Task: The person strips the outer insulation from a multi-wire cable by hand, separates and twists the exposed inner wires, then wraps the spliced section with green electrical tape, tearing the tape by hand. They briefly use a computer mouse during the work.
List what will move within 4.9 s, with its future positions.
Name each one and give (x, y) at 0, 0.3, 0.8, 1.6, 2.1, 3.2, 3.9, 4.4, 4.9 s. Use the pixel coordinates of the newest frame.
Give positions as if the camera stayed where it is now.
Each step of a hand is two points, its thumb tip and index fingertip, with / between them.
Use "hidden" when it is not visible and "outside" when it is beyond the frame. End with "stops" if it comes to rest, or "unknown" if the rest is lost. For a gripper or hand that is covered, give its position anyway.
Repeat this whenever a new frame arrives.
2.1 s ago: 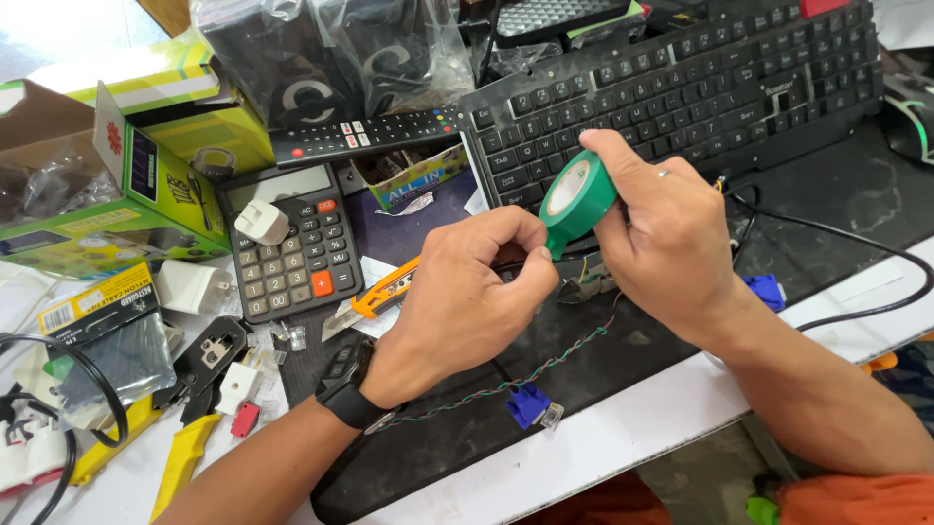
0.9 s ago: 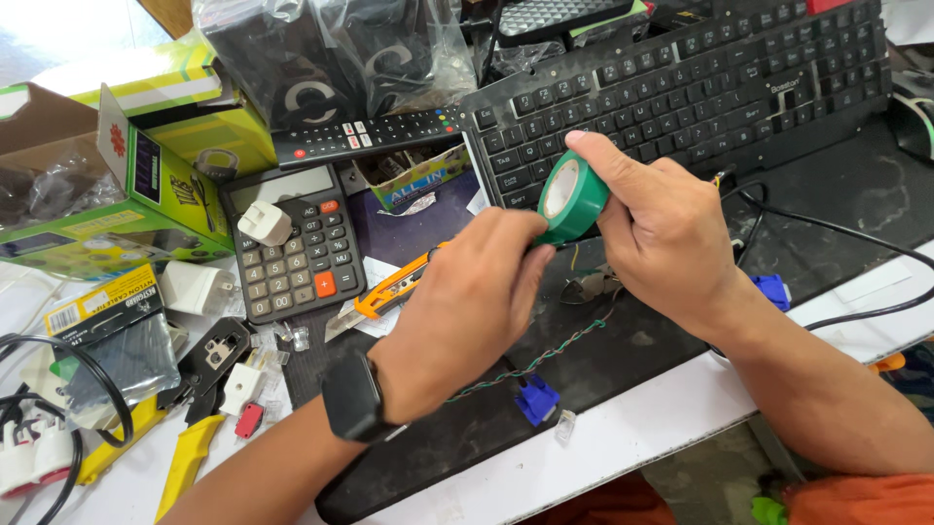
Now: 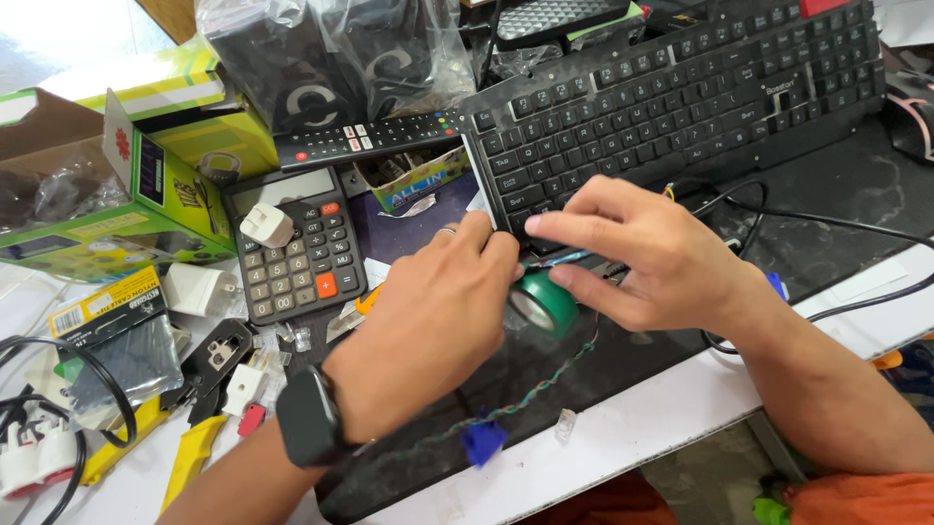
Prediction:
green electrical tape roll: (543, 303) (545, 305) (558, 313) (616, 253) (557, 261) (548, 305) (623, 252) (560, 239) (548, 308)
black spliced cable with blue VGA plugs: (547, 261) (530, 270) (542, 264) (567, 290) (580, 290) (550, 254) (564, 275) (598, 286) (553, 258)
left hand: (501, 283)/(494, 271) (490, 297)/(500, 291) (502, 265)/(504, 269) (544, 310)/(545, 295) (553, 327)/(579, 304) (522, 257)/(529, 249) (546, 301)/(531, 291) (544, 316)/(573, 279) (524, 265)/(524, 255)
right hand: (558, 277)/(535, 225) (585, 293)/(542, 271) (565, 297)/(526, 298) (589, 237)/(570, 232) (551, 254)/(559, 226) (552, 282)/(537, 265) (583, 243)/(571, 227) (567, 235)/(566, 211) (573, 260)/(569, 250)

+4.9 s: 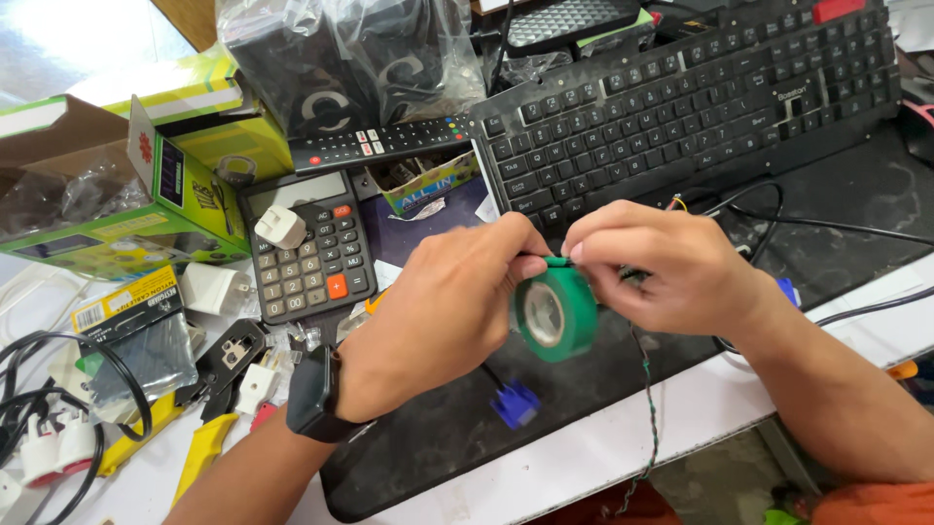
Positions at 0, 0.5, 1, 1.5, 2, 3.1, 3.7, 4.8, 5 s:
green electrical tape roll: (555, 312) (608, 313) (562, 229) (563, 321) (587, 335) (572, 313) (589, 337) (559, 259) (562, 282)
black spliced cable with blue VGA plugs: (560, 262) (562, 269) (609, 277) (578, 256) (568, 272) (573, 272) (580, 284) (583, 259) (558, 263)
left hand: (531, 269)/(532, 259) (536, 283)/(544, 268) (547, 302)/(573, 260) (545, 269)/(547, 270) (539, 284)/(542, 277) (553, 279)/(554, 264) (555, 285)/(555, 291) (548, 277)/(547, 251) (526, 283)/(525, 265)
right hand: (581, 265)/(576, 255) (579, 290)/(589, 240) (585, 229)/(588, 175) (579, 287)/(564, 270) (562, 313)/(561, 282) (598, 279)/(592, 270) (577, 299)/(558, 302) (597, 278)/(595, 241) (586, 279)/(571, 262)

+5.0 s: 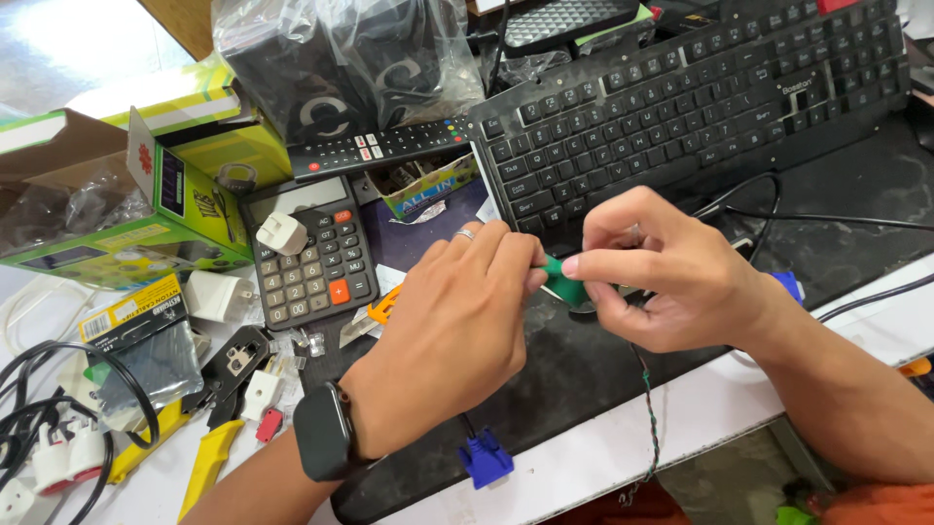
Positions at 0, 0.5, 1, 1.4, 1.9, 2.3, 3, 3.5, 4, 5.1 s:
green electrical tape roll: (563, 284) (551, 298) (537, 308) (557, 326) (574, 333) (660, 255) (569, 288) (573, 332) (651, 249) (558, 312)
black spliced cable with blue VGA plugs: (559, 265) (556, 260) (557, 269) (547, 267) (557, 270) (583, 285) (594, 270) (564, 275) (591, 285) (552, 260)
left hand: (527, 287)/(526, 269) (494, 287)/(531, 252) (492, 295)/(532, 257) (519, 270)/(529, 258) (534, 277)/(537, 274) (532, 314)/(564, 292) (540, 302)/(561, 268) (540, 278)/(544, 277) (563, 318)/(570, 292) (533, 270)/(531, 266)
right hand: (588, 281)/(572, 265) (589, 267)/(578, 247) (601, 255)/(588, 247) (597, 282)/(568, 265) (568, 301)/(562, 270) (631, 236)/(624, 213) (623, 280)/(606, 227) (588, 306)/(557, 297) (622, 230)/(605, 207) (615, 269)/(597, 249)

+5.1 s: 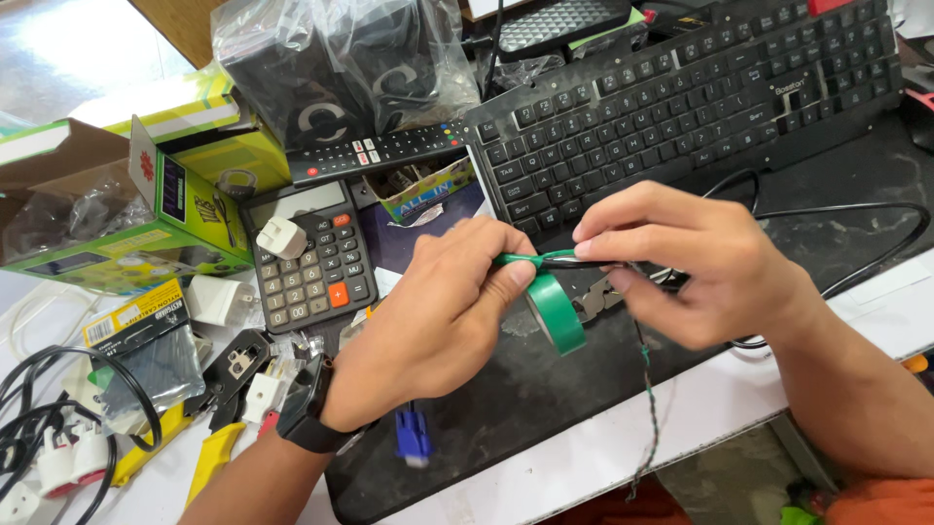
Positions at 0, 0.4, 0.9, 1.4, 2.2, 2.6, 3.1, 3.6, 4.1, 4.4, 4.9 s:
green electrical tape roll: (553, 312) (572, 335) (651, 272) (585, 244) (558, 303) (597, 334) (610, 237) (561, 298) (564, 318) (612, 320) (580, 245)
black spliced cable with blue VGA plugs: (546, 261) (543, 278) (580, 285) (596, 297) (550, 278) (559, 275) (580, 308) (565, 260) (554, 268) (562, 277) (576, 307)
left hand: (527, 271)/(526, 268) (533, 284)/(529, 288) (544, 305)/(561, 276) (560, 327)/(580, 295) (529, 287)/(522, 280) (535, 289)/(539, 280) (551, 334)/(585, 313) (530, 285)/(537, 255) (523, 280)/(528, 268) (515, 300)/(548, 271) (554, 323)/(597, 289)
right hand: (609, 270)/(590, 249) (549, 313)/(549, 286) (631, 253)/(605, 218) (579, 252)/(566, 191) (572, 278)/(546, 264) (579, 307)/(576, 264) (587, 234)/(583, 187) (615, 273)/(603, 212) (563, 305)/(549, 298) (591, 302)/(591, 248) (584, 241)/(585, 177)

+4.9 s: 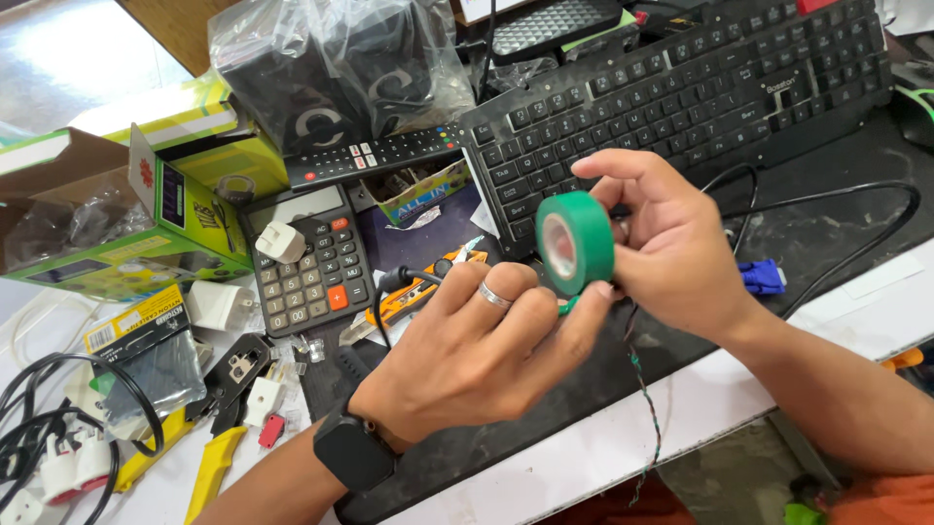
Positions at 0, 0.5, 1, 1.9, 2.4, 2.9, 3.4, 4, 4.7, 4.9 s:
green electrical tape roll: (575, 244) (556, 317) (557, 323) (628, 310) (594, 248) (554, 249) (660, 234) (699, 260) stops
black spliced cable with blue VGA plugs: (572, 305) (556, 274) (554, 270) (568, 285) (580, 309) (589, 276) (683, 266) (685, 294) stops
black backlit computer mouse: (914, 115) (914, 115) (914, 115) (914, 115) (914, 115) (914, 115) outside outside stops
left hand: (550, 321)/(592, 287) (525, 285)/(537, 264) (528, 279)/(533, 269) (535, 305)/(554, 287) (564, 325)/(621, 301) (544, 318)/(584, 278) (647, 288)/(668, 261) (664, 308)/(719, 289) stops
right hand: (579, 240)/(579, 176) (577, 276)/(558, 264) (564, 298)/(544, 293) (589, 302)/(597, 235) (584, 240)/(574, 190) (758, 150)/(761, 121) (928, 101)/outside (920, 118)/outside (922, 119)/outside (927, 122)/outside

